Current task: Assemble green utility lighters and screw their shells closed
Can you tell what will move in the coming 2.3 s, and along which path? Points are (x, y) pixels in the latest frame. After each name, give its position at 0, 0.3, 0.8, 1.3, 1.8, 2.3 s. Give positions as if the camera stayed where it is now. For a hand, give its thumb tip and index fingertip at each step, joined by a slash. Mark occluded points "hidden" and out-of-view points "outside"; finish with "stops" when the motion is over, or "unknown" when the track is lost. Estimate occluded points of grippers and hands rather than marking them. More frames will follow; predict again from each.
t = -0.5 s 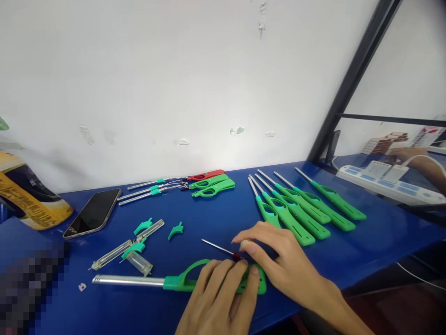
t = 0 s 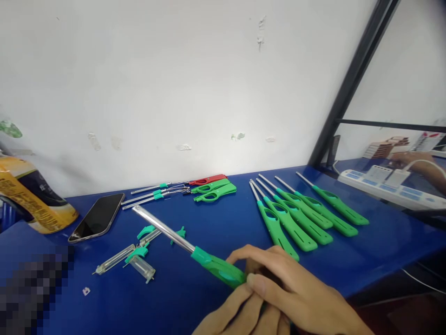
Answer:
green utility lighter: (208, 262) (221, 254) (270, 211) (258, 229) (254, 231) (254, 235)
right hand: (246, 277)/(227, 265) (247, 267)/(233, 259) (261, 218)/(260, 208) (255, 222)/(254, 205) (252, 223)/(253, 214) (226, 202)/(221, 191)

